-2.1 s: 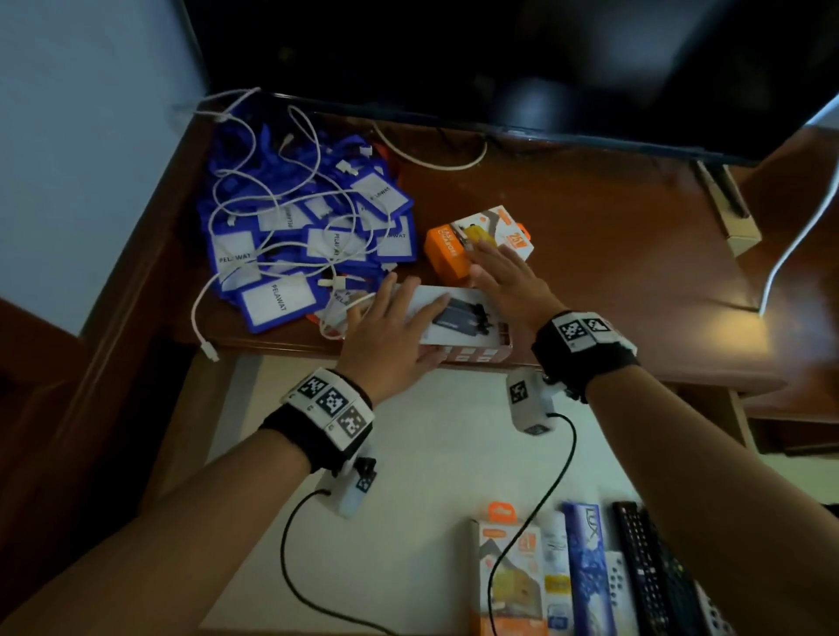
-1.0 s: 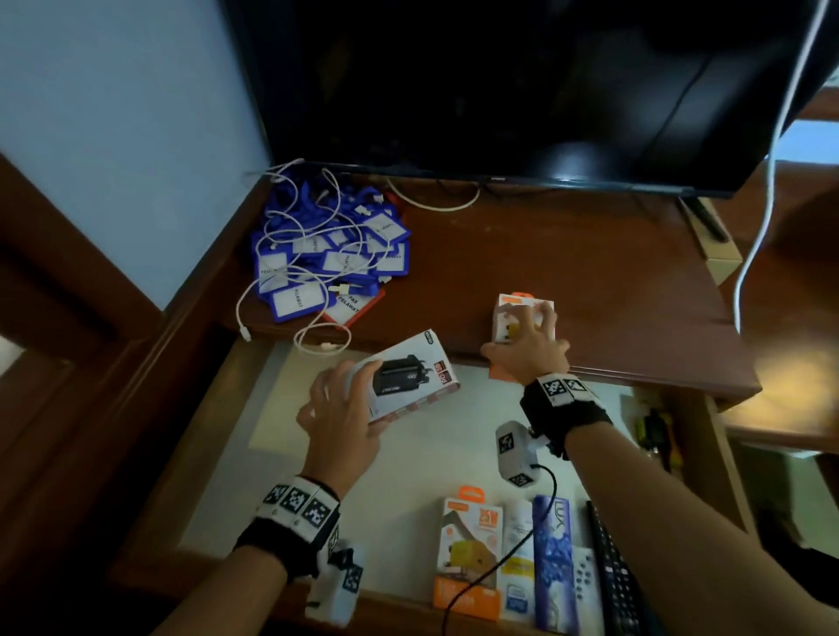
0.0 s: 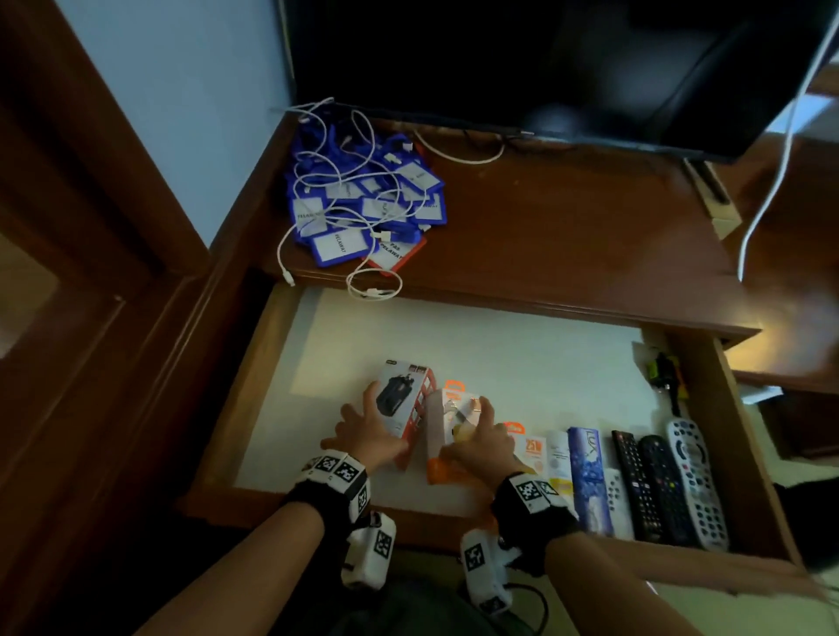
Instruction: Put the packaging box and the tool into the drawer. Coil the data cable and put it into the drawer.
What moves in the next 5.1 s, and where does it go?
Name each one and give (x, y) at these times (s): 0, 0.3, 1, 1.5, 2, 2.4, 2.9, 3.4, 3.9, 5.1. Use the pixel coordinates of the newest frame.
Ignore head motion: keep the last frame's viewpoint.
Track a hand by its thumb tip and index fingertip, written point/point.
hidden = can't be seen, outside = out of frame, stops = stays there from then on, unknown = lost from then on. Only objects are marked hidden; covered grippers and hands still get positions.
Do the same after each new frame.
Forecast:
white charger box with black plug picture: (402, 404) (395, 415) (410, 447) (420, 448) (429, 454) (425, 447) (408, 429) (405, 437) (367, 387) (415, 425)
orange and white charger box: (452, 433) (450, 456) (464, 462) stops
left hand: (409, 446)/(374, 385) (405, 471)/(394, 391) (406, 481)/(386, 394) (404, 504)/(381, 447) (421, 444)/(401, 390) (419, 444)/(398, 385) (384, 304)/(390, 297) (380, 428)/(434, 410) (335, 411)/(363, 361) (414, 362)/(406, 326)
right hand: (435, 450)/(482, 401) (439, 476)/(474, 426) (500, 451)/(507, 429) (485, 462)/(487, 427) (490, 463)/(487, 427) (484, 448)/(488, 427) (472, 298)/(492, 274) (467, 323)/(493, 273) (474, 332)/(494, 273) (473, 336)/(493, 273)

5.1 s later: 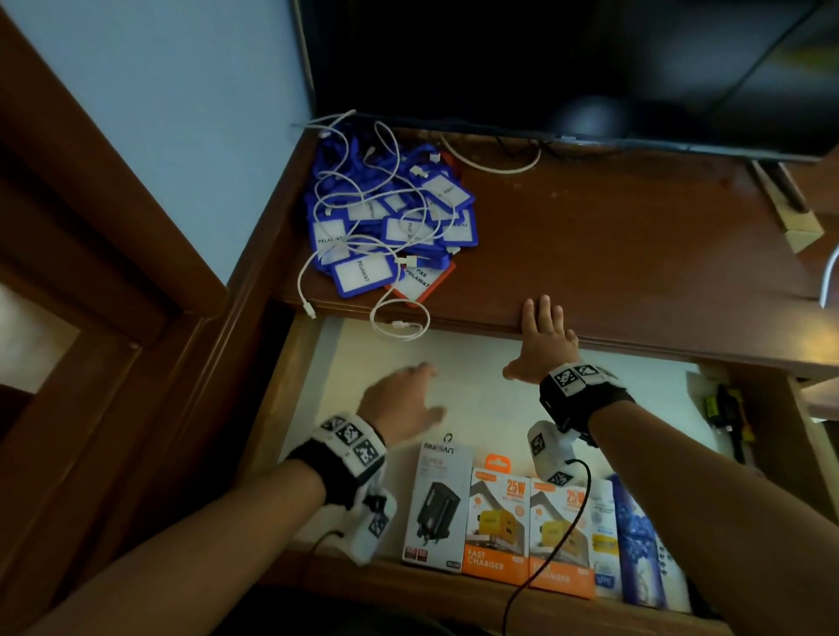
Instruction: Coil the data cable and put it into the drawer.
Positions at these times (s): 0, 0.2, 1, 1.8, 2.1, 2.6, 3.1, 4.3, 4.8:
white data cable: (395, 247) (392, 250) (361, 104) outside outside (634, 73) (598, 176) (580, 253) (599, 190)
left hand: (442, 408)/(434, 364) (397, 289)/(399, 263) (316, 32)/(329, 53) outside outside (498, 117)/(485, 144) (455, 126)/(466, 155) (524, 182)/(528, 226) (457, 244)/(455, 273)
right hand: (507, 374)/(530, 302) (508, 374)/(530, 303) (505, 285)/(510, 275) outside outside outside/(833, 82) (722, 217)/(715, 220) (644, 217)/(662, 133) (753, 194)/(774, 227)

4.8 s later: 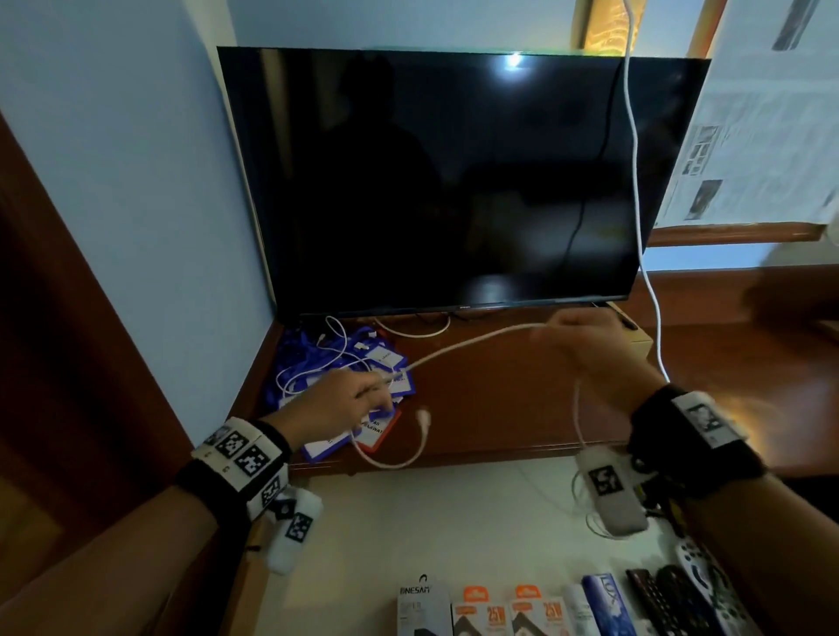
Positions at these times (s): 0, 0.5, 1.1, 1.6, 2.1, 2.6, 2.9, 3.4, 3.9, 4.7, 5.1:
white data cable: (472, 341) (442, 404) (453, 374) (444, 389) (390, 472) (396, 431) (392, 432) (383, 447) (331, 466) (288, 470) (340, 455)
left hand: (389, 388)/(392, 407) (369, 321)/(384, 342) (371, 355)/(372, 387) (285, 363)/(287, 384) (310, 385)/(327, 395) (354, 439)/(372, 454) (352, 444)/(361, 473) (312, 436)/(294, 473) (231, 429)/(235, 441) (253, 451)/(281, 480) (301, 435)/(312, 467)
right hand: (531, 334)/(544, 348) (502, 385)/(503, 330) (477, 381)/(484, 387) (498, 403)/(511, 405) (425, 483)/(430, 496) (425, 425)/(421, 453) (436, 412)/(430, 440) (433, 467)/(446, 470) (389, 516)/(391, 525) (296, 439)/(293, 463) (344, 424)/(356, 443)

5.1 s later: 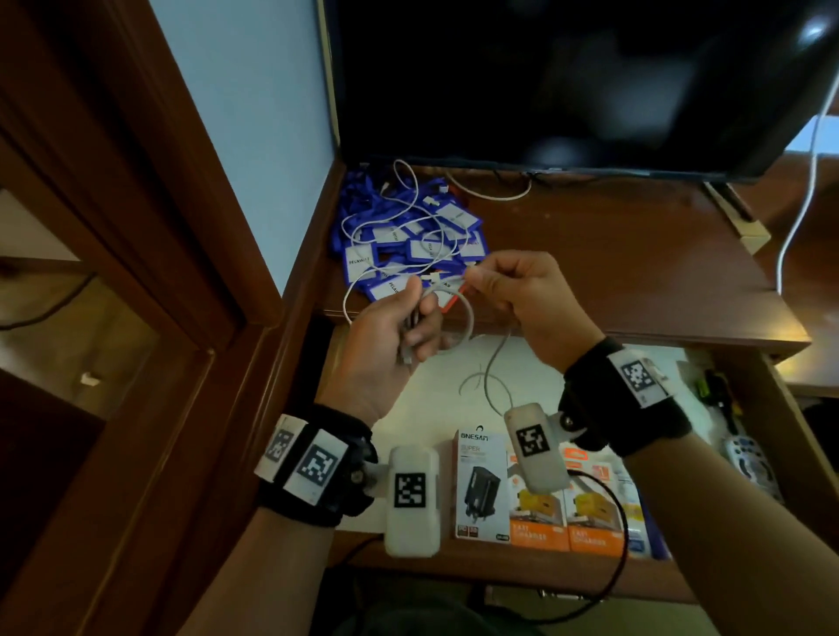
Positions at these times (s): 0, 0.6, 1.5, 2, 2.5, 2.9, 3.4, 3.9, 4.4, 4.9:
white data cable: (456, 304) (456, 276) (563, 319) (501, 277) (502, 325) (556, 347) (503, 285) (458, 279) (527, 357) (520, 385)
left hand: (412, 277)/(429, 311) (391, 238)/(405, 250) (554, 291)/(558, 338) (466, 241)/(469, 270) (495, 261)/(513, 298) (555, 318)/(564, 365) (457, 249)/(477, 282) (422, 241)/(459, 260) (517, 323)/(533, 364) (514, 346)/(512, 387)
right hand: (462, 271)/(473, 294) (512, 351)/(535, 358) (588, 291)/(586, 313) (591, 369)/(607, 378) (533, 379)/(540, 393) (585, 316)/(582, 325) (586, 358)/(596, 369) (512, 377)/(512, 385) (545, 333)/(543, 349) (563, 352)/(575, 357)

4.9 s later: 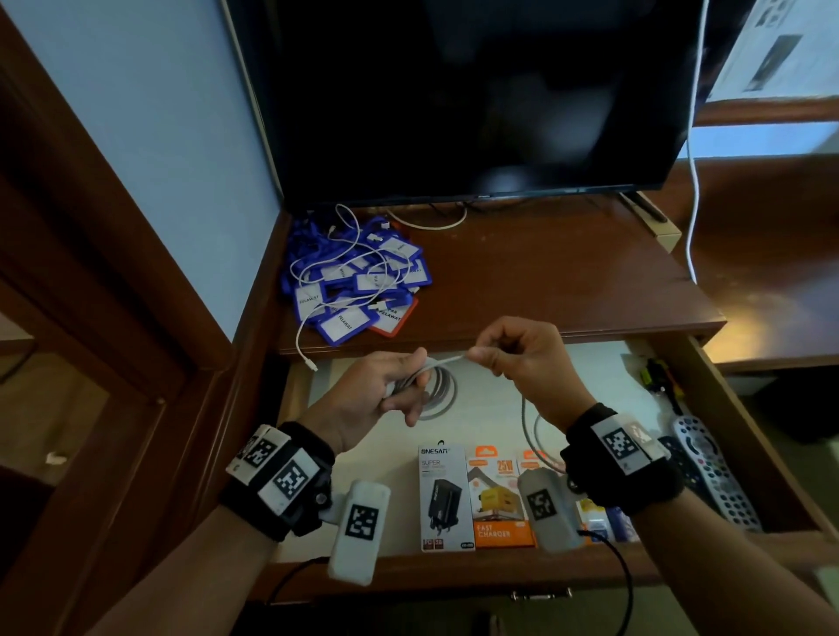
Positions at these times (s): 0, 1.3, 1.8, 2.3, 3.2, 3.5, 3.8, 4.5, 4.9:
white data cable: (434, 386) (379, 361) (372, 336) (420, 390) (312, 341) (319, 327) (329, 315) (345, 310) (353, 313)
left hand: (424, 351)/(426, 388) (365, 329)/(358, 358) (353, 309)/(372, 335) (423, 364)/(436, 399) (274, 318)/(284, 330) (286, 305)/(302, 317) (305, 292)/(329, 311) (339, 290)/(363, 315) (348, 298)/(386, 321)
right hand: (468, 351)/(480, 355) (473, 383)/(473, 394) (418, 410)/(413, 417) (434, 372)/(431, 380) (494, 398)/(505, 409) (452, 423)/(452, 427) (469, 430)/(455, 442) (468, 408)/(452, 398) (451, 415)/(442, 425)

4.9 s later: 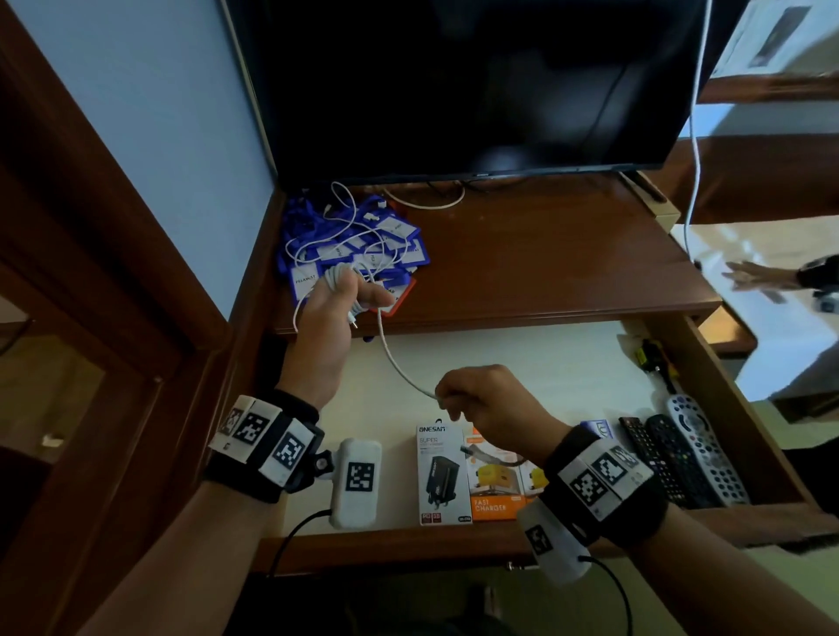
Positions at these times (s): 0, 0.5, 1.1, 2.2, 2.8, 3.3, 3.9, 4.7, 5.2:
white data cable: (351, 288) (417, 335) (431, 345) (416, 346) (437, 355) (436, 356) (426, 332) (411, 367) (410, 375)
left hand: (346, 273)/(385, 296) (407, 319)/(429, 343) (427, 317)/(433, 353) (413, 309)/(400, 298) (429, 340)/(441, 342) (418, 345)/(428, 346) (412, 324)/(422, 318) (400, 356)/(417, 359) (399, 362)/(411, 364)
right hand: (450, 391)/(441, 401) (487, 305)/(476, 316) (470, 339)/(465, 356) (414, 317)/(423, 346) (438, 330)/(445, 348) (473, 335)/(473, 340) (455, 320)/(431, 331) (412, 370)/(417, 351) (400, 407)/(409, 355)

